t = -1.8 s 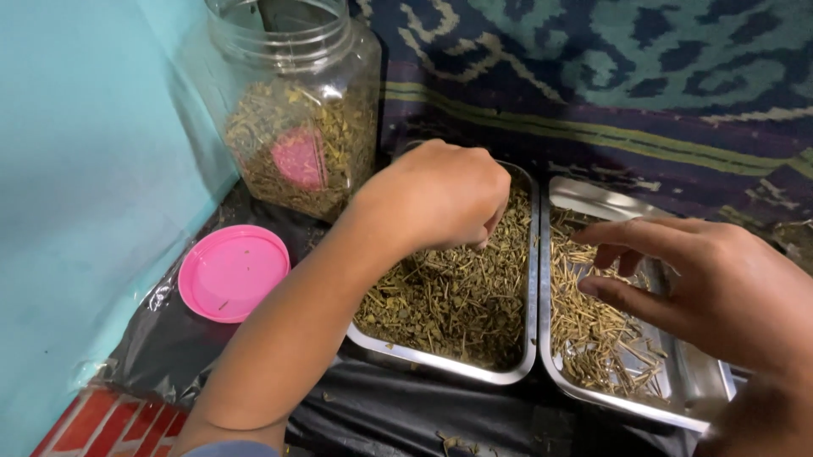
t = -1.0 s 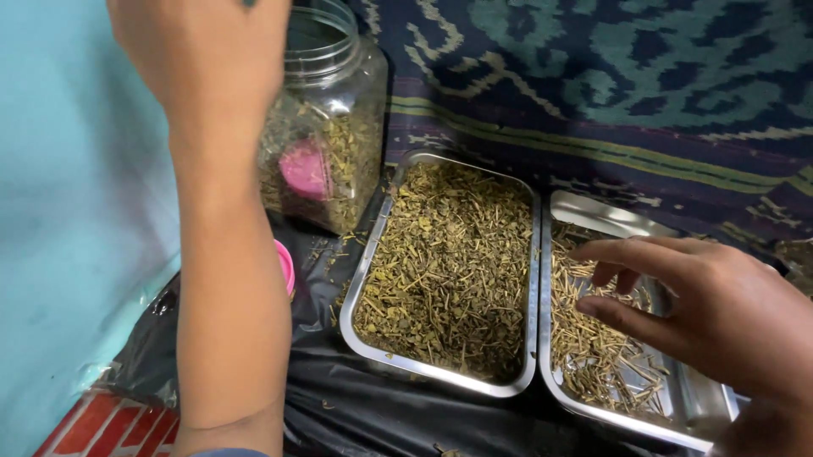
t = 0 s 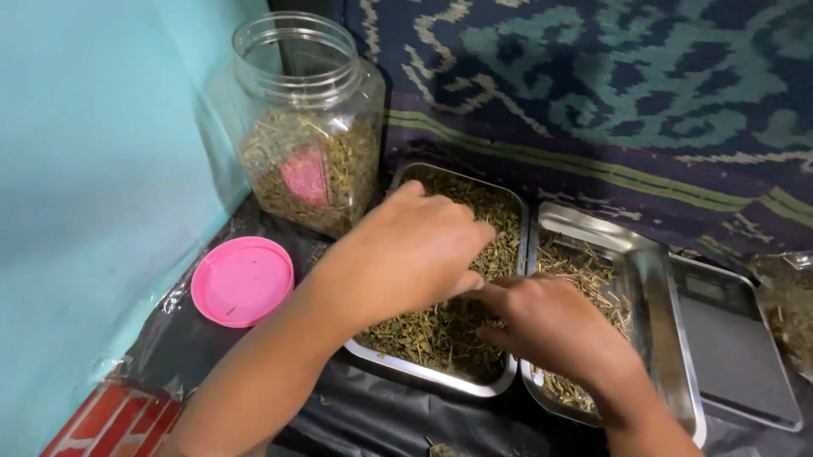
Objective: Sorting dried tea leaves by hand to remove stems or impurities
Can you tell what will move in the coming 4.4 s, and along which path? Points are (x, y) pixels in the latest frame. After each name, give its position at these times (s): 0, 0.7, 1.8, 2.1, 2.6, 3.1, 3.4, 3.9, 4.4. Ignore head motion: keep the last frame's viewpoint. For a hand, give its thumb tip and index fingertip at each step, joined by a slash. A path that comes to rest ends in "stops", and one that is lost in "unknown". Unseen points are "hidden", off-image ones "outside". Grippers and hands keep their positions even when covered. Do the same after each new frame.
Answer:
left hand: (477, 288)/(464, 263) (468, 287)/(450, 308) (499, 299)/(477, 283) (480, 273)/(475, 289) (500, 284)/(482, 285) (506, 278)/(497, 272) (501, 282)/(491, 280) (450, 258)/(440, 261) (448, 289)/(436, 272)
right hand: (485, 338)/(469, 292) (492, 303)/(501, 300) (500, 284)/(511, 282) (501, 289)/(512, 287) (509, 287)/(524, 297) (513, 282)/(533, 295) (511, 285)/(530, 296) (594, 291)/(601, 280) (582, 326)/(591, 277)

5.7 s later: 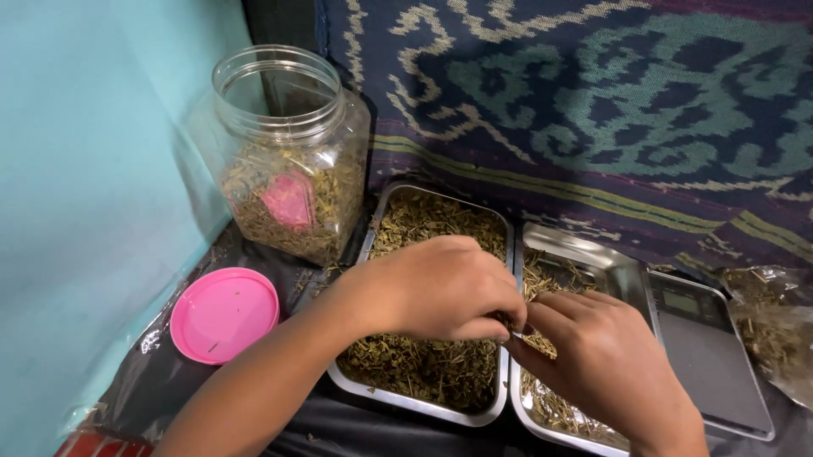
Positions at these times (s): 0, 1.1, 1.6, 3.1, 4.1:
dried tea sprig: (513, 330) (506, 306) (499, 312) (503, 325) (530, 303)
left hand: (505, 338)/(513, 328) (498, 315)/(507, 293) (499, 324)/(491, 306) (496, 327)/(480, 320) (465, 297)/(448, 307)
right hand: (505, 339)/(528, 334) (507, 330)/(512, 310) (499, 337)/(502, 313) (510, 335)/(512, 336) (536, 318)/(540, 309)

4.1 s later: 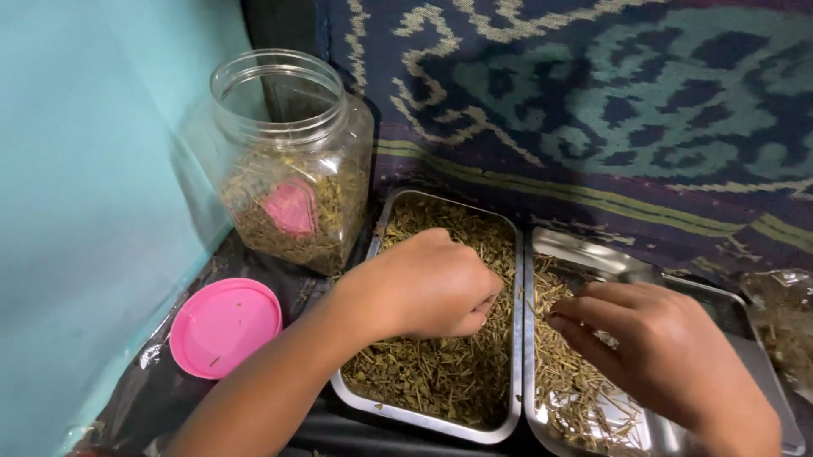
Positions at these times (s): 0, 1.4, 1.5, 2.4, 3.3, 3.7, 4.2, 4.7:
dried tea sprig: (546, 315) (548, 321) (549, 324) (595, 329) (540, 323) (673, 286) hidden hidden
left hand: (478, 309)/(460, 319) (474, 332)/(482, 282) (474, 331)/(480, 283) (471, 320)/(474, 273) (540, 343)/(513, 323) (460, 211)/(442, 230) (308, 80)/(305, 84) (440, 149)/(427, 134)
right hand: (554, 331)/(557, 320) (559, 339)/(556, 322) (558, 342)/(554, 325) (606, 347)/(605, 337) (539, 345)/(539, 329) (687, 305)/(679, 278) (670, 335)/(669, 287) (570, 363)/(555, 308)

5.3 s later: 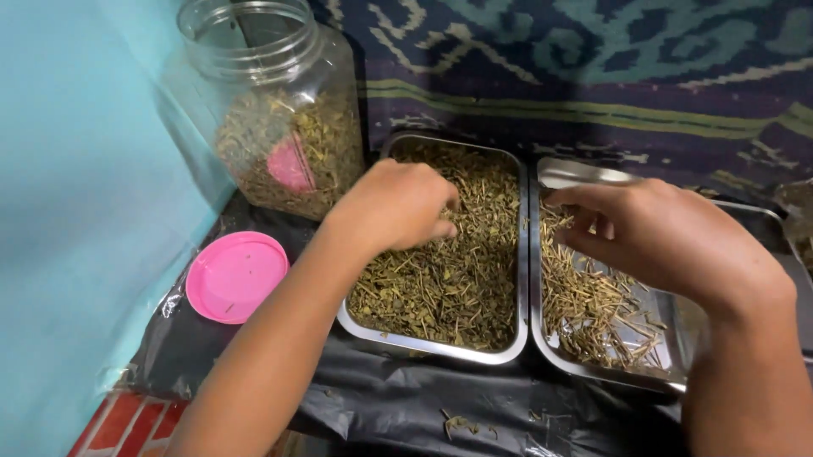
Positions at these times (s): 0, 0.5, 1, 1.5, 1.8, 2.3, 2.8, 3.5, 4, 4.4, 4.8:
dried tea sprig: hidden hidden hidden hidden hidden (508, 216) (518, 217) (533, 220) (536, 236) (530, 235) (539, 232)
left hand: (455, 236)/(449, 212) (449, 231)/(421, 223) (475, 228)/(482, 219) (484, 234)/(537, 205) (479, 234)/(532, 217) (507, 251)/(504, 228) (513, 215)/(497, 226) (524, 233)/(514, 224) (526, 243)/(522, 235) (522, 242)/(513, 232) (532, 244)/(525, 230)
right hand: (564, 239)/(549, 204) (545, 247)/(534, 210) (525, 260)/(519, 214) (509, 238)/(507, 217) (506, 245)/(488, 230) (524, 231)/(521, 215) (525, 229)/(533, 217) (537, 232)/(547, 215) (540, 253)/(541, 229) (543, 250)/(543, 234) (549, 247)/(548, 231)

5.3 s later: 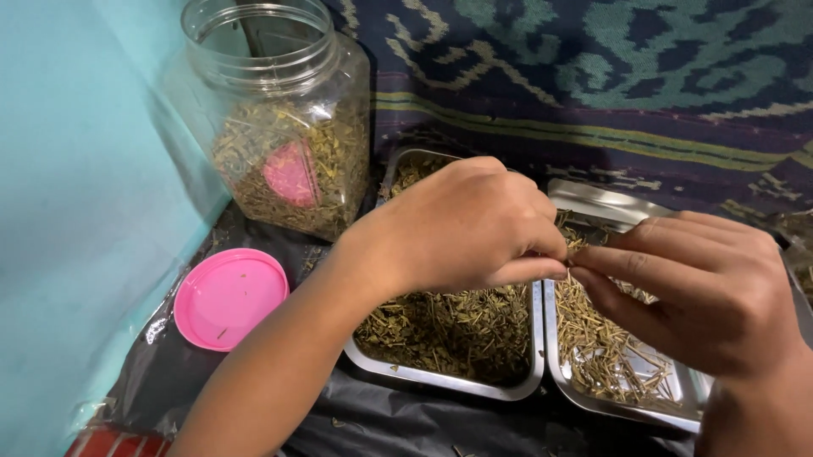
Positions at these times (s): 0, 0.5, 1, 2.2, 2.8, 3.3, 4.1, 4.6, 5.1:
dried tea sprig: (568, 265) (563, 262) (569, 272) (583, 254) (576, 245) (585, 242) hidden hidden hidden
left hand: (557, 276)/(553, 261) (551, 262)/(527, 271) (565, 282)/(518, 292) (575, 263)/(574, 251) (574, 247)/(565, 240) (582, 240)/(573, 235) (388, 48)/(397, 65) (300, 5)/outside (479, 111)/(469, 75)
right hand: (574, 274)/(579, 260) (573, 277)/(575, 263) (567, 282)/(586, 267) (575, 265)/(592, 242) (576, 252)/(598, 246) (584, 257)/(599, 242) (649, 255)/(647, 218) (515, 317)/(501, 282) (502, 295)/(514, 303)

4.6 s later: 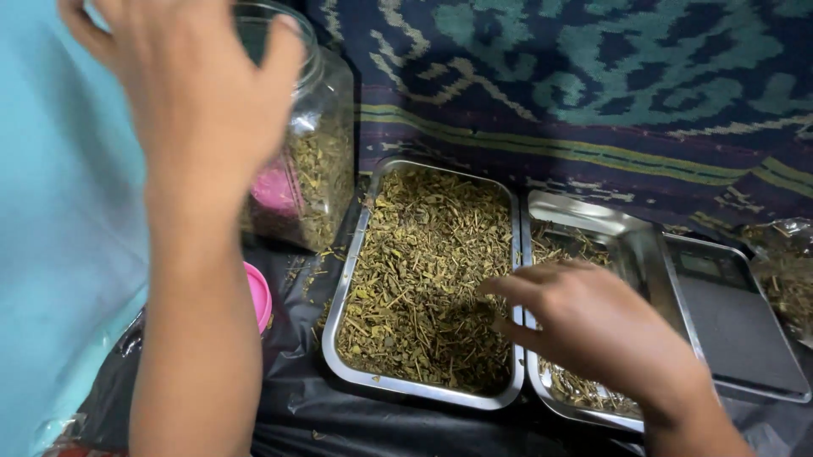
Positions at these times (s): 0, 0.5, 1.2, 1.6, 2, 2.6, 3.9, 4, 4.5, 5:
dark tea leaf with stem: hidden hidden (523, 262) (527, 263) (538, 270) (545, 277) (604, 260) (603, 265) stops
left hand: (284, 21)/outside (458, 127)/(448, 92) (527, 283)/(508, 257) (530, 277)/(491, 275) (527, 261)/(480, 272) (537, 275)/(530, 262) (484, 306)/(467, 278) (466, 296)/(447, 280) (445, 268)/(445, 285) (459, 281)/(445, 291)
right hand: (495, 326)/(482, 291) (484, 305)/(495, 313) (522, 278)/(537, 266) (518, 267)/(539, 263) (525, 270)/(551, 263) (531, 285)/(559, 272) (617, 276)/(623, 258) (613, 278)/(616, 256) (612, 279)/(618, 261) (617, 283)/(621, 263)

